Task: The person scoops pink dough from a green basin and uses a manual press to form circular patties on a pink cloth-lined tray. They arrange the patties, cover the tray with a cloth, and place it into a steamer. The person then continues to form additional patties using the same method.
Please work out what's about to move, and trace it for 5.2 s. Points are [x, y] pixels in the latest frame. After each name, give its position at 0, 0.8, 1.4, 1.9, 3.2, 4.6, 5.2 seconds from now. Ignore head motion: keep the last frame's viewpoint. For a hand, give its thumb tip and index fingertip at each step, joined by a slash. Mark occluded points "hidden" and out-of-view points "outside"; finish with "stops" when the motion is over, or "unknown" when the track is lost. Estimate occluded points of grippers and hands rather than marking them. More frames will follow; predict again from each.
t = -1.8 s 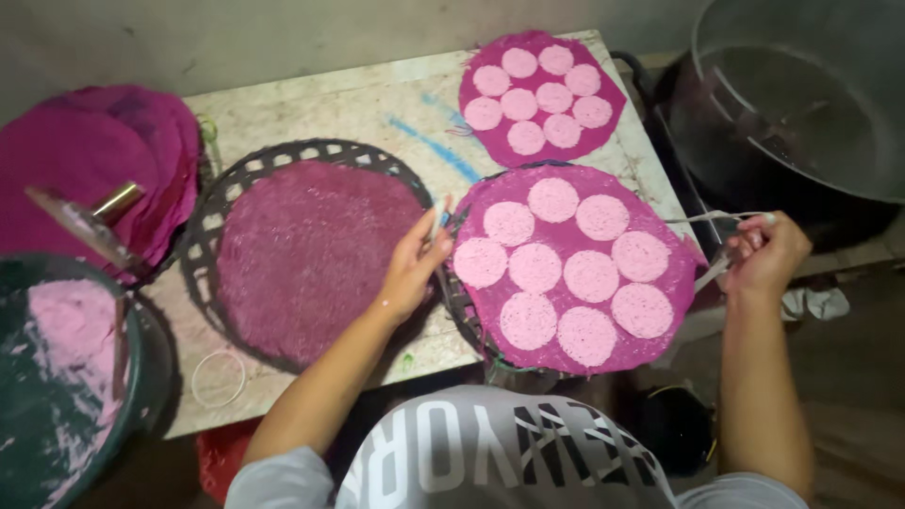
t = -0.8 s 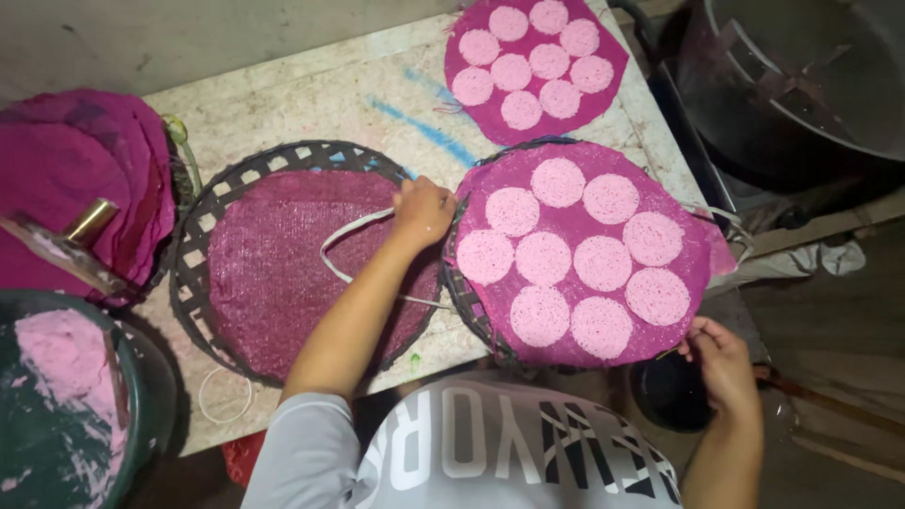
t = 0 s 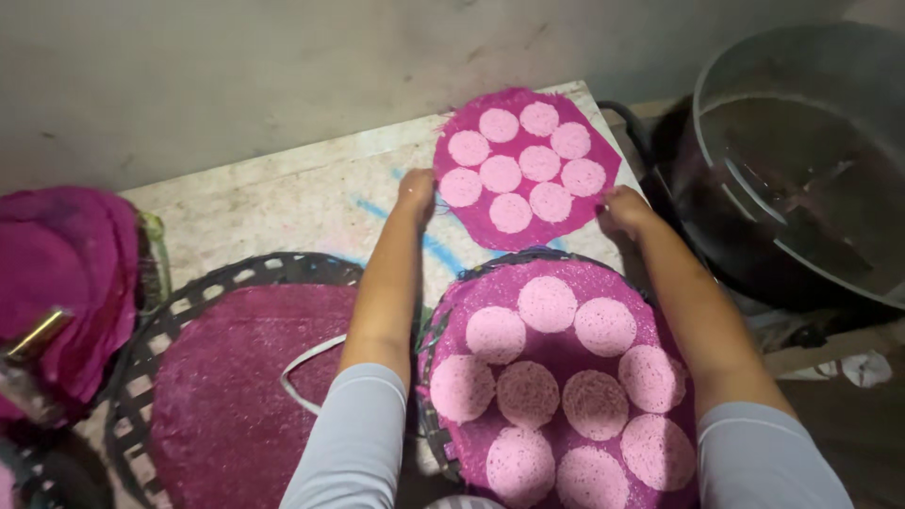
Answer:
stacked woven steamer trays with string handles: [552, 396] [552, 396] [552, 396] [552, 396] [625, 464] outside [866, 186]
magenta cloth with ten pink patties: [523, 168] [518, 164] [537, 185] [600, 412] [662, 467] outside [878, 158]
left hand: [436, 170]/[443, 178] [445, 157]/[451, 163] [391, 103]/[416, 106] [434, 356]/[454, 340] [394, 378]/[406, 368] outside outside/[837, 21]
right hand: [600, 191]/[595, 195] [591, 169]/[584, 172] [666, 136]/[655, 124] [761, 371]/[736, 351] [839, 403]/[836, 375] outside outside

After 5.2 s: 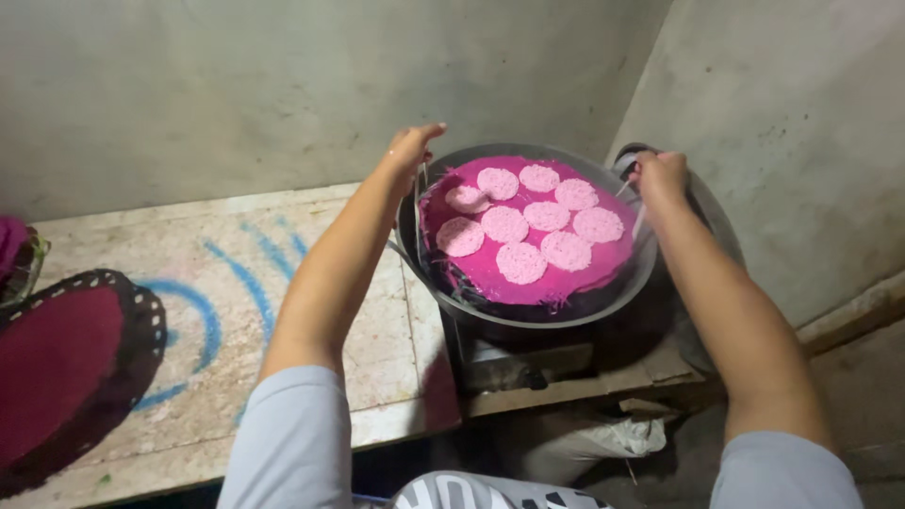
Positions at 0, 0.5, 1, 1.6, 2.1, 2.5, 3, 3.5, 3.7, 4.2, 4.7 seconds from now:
stacked woven steamer trays with string handles: [529, 247] [527, 221] [527, 221] [527, 221] hidden hidden hidden hidden hidden hidden hidden
magenta cloth with ten pink patties: [527, 226] [527, 204] [527, 204] [527, 204] hidden hidden hidden hidden hidden hidden hidden
metal pot lid: [703, 262] [703, 262] [723, 229] [677, 182] [529, 216] [514, 229] [488, 267] hidden hidden hidden hidden
black woven tray with maroon liner: [64, 375] [64, 375] [64, 375] [64, 375] [64, 375] [64, 375] [64, 375] [64, 375] [64, 375] outside [102, 303]
left hand: [441, 123]/[434, 134] [297, 227]/[287, 215] [294, 391]/[285, 379] [403, 308]/[373, 292] [446, 308]/[398, 307] [447, 303]/[393, 304] [382, 389]/[364, 375] outside outside outside [9, 450]/outside
right hand: [638, 149]/[641, 155] [763, 191]/[766, 175] [729, 212]/[717, 204] [695, 90]/[668, 67] [516, 160]/[499, 159] [507, 167]/[487, 166] [473, 214]/[442, 168] [148, 500]/[150, 485] outside/[84, 502] [55, 431]/[64, 427] [143, 350]/[148, 334]

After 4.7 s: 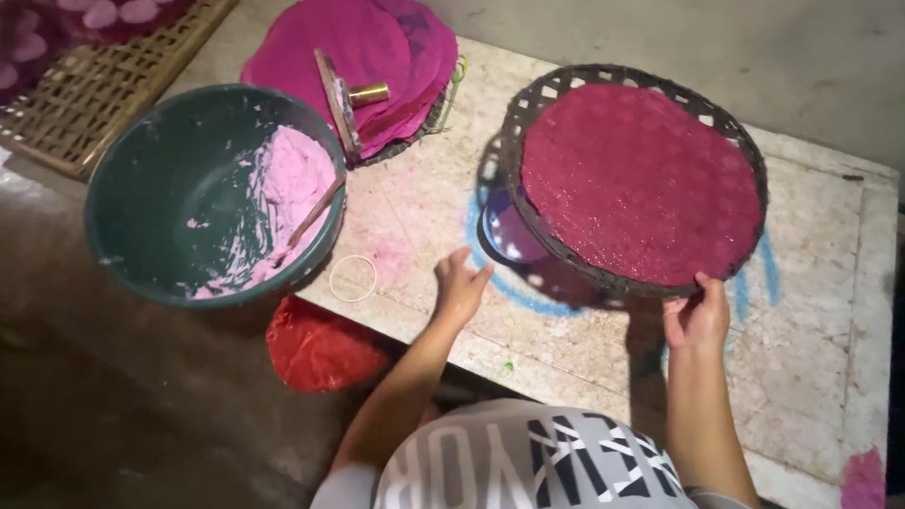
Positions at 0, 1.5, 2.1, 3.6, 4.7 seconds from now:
black woven tray with maroon liner: [633, 181] [524, 214] stops
white ring mold: [352, 277] [463, 221] hidden [403, 210] [403, 210]
wooden dough press with brass nozzle: [341, 102] [341, 102] [358, 108] [228, 310] [190, 275]
left hand: [488, 268]/[464, 247] [447, 245]/[446, 238] [312, 269]/[316, 258] [192, 290]/[214, 280] [177, 285]/[180, 276]
right hand: [697, 278]/[695, 259] [523, 238]/[531, 218] [353, 134]/[368, 109] [142, 247]/[185, 255] [347, 149]/[354, 146]

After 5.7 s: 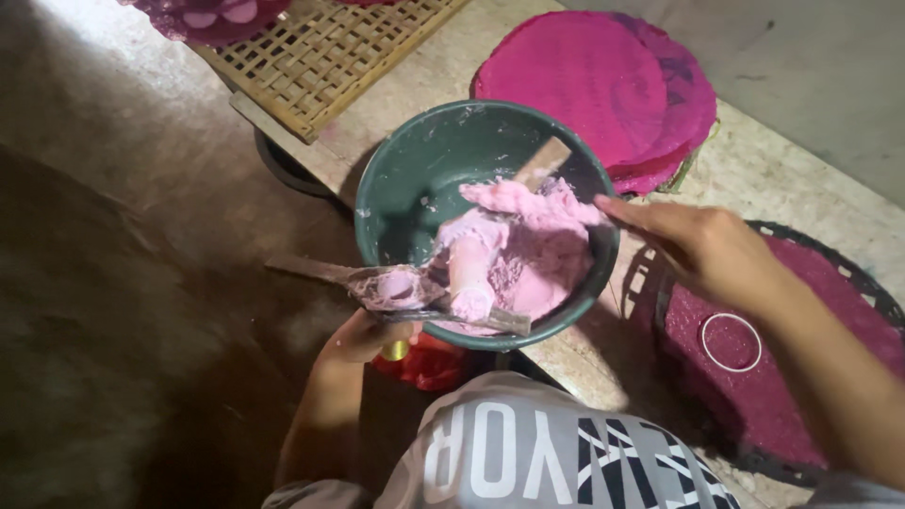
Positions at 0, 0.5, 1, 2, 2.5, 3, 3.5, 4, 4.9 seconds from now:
wooden dough press with brass nozzle: [410, 287] [346, 259] [455, 243] [490, 243] [467, 218] [455, 211] [444, 205] [426, 197] [419, 187]
wooden spatula stick: [573, 209] [564, 245] [563, 239] [558, 250] [501, 201] [529, 222] [526, 243] [533, 257] [492, 247]
left hand: [409, 329]/[416, 315] [374, 302]/[381, 279] [473, 283]/[482, 279] [471, 248]/[469, 186] [482, 218]/[461, 188] [477, 226]/[471, 203] [468, 224]/[461, 199] [452, 231]/[449, 210] [450, 203]/[414, 151]
right hand: [651, 251]/[609, 206] [617, 271]/[585, 241] [585, 270]/[574, 233] [587, 278]/[554, 248] [564, 275]/[532, 214] [565, 259]/[546, 268] [574, 287]/[561, 297] [565, 295]/[556, 318] [539, 277]/[518, 248]

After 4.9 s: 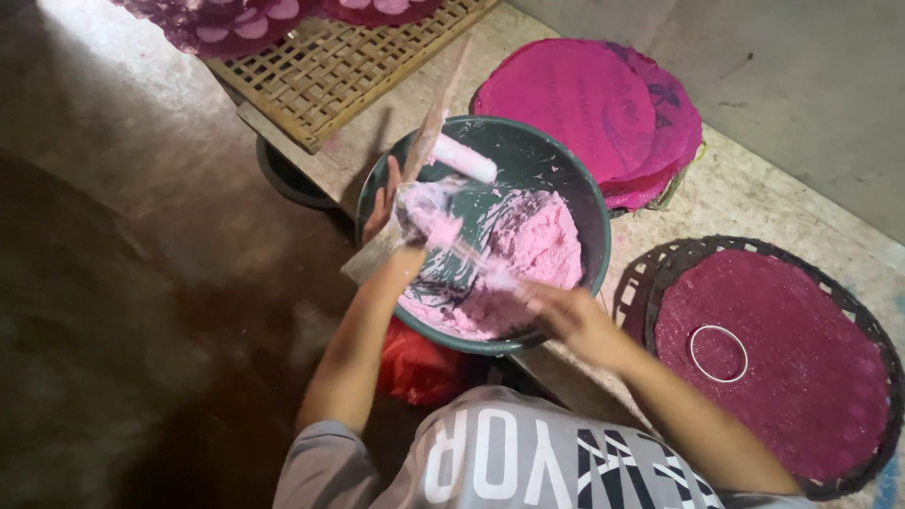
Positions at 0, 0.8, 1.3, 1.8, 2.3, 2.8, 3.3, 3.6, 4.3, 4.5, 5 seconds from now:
wooden dough press with brass nozzle: [417, 205] [426, 188] [385, 216] [412, 311] [397, 272] [492, 268] [476, 258] [483, 268] [443, 227] [433, 213] [434, 210]
wooden spatula stick: [488, 266] [505, 254] [552, 259] [532, 316] [551, 315] [565, 274] [556, 273] [546, 292] [514, 223] [494, 276] [496, 272]
left hand: [447, 221]/[414, 169] [434, 191]/[443, 185] [410, 243]/[409, 246] [430, 287]/[420, 278] [424, 268]/[401, 239] [483, 293]/[490, 229] [470, 275]/[473, 232] [471, 283]/[478, 238] [455, 240]/[437, 194] [447, 216]/[420, 173] [458, 214]/[430, 166]
right hand: [535, 296]/[515, 267] [540, 291]/[524, 260] [593, 275]/[568, 250] [564, 327]/[557, 311] [595, 330]/[571, 314] [602, 296]/[580, 276] [618, 316]/[586, 281] [585, 330]/[567, 301] [573, 283]/[556, 239] [527, 308]/[513, 269] [528, 300]/[516, 272]

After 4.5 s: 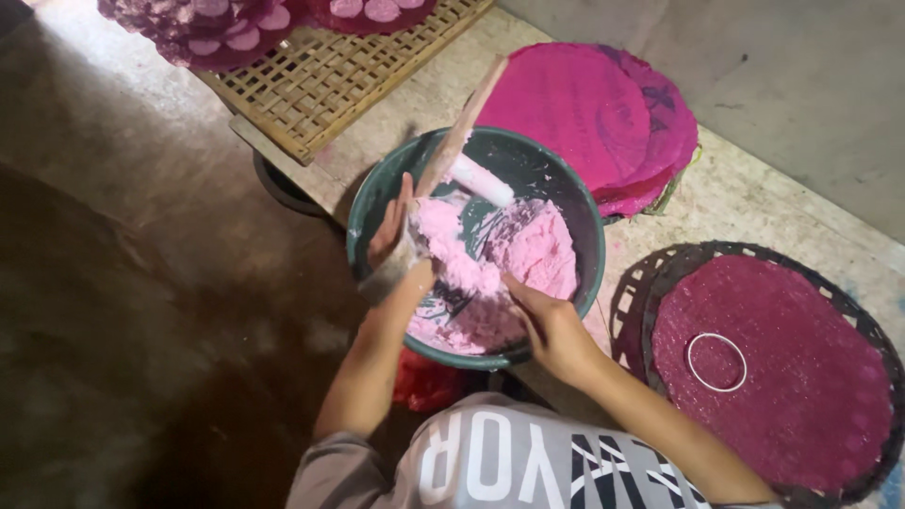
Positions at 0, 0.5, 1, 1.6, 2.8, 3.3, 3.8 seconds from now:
wooden dough press with brass nozzle: [424, 215] [425, 213] [365, 195] [746, 429] [847, 400] [799, 374] [786, 345]
wooden spatula stick: [488, 277] [491, 272] [519, 287] [566, 331] stops
left hand: [438, 218]/[409, 175] [450, 215]/[420, 168] [408, 224]/[408, 214] [682, 437]/[700, 405] [724, 283]/[761, 297] [681, 277]/[695, 289] [689, 253]/[702, 269]
right hand: [521, 308]/[505, 269] [522, 301]/[509, 272] [549, 307]/[537, 279] outside outside/[886, 483] [864, 394]/[881, 469] [840, 381]/[834, 419]

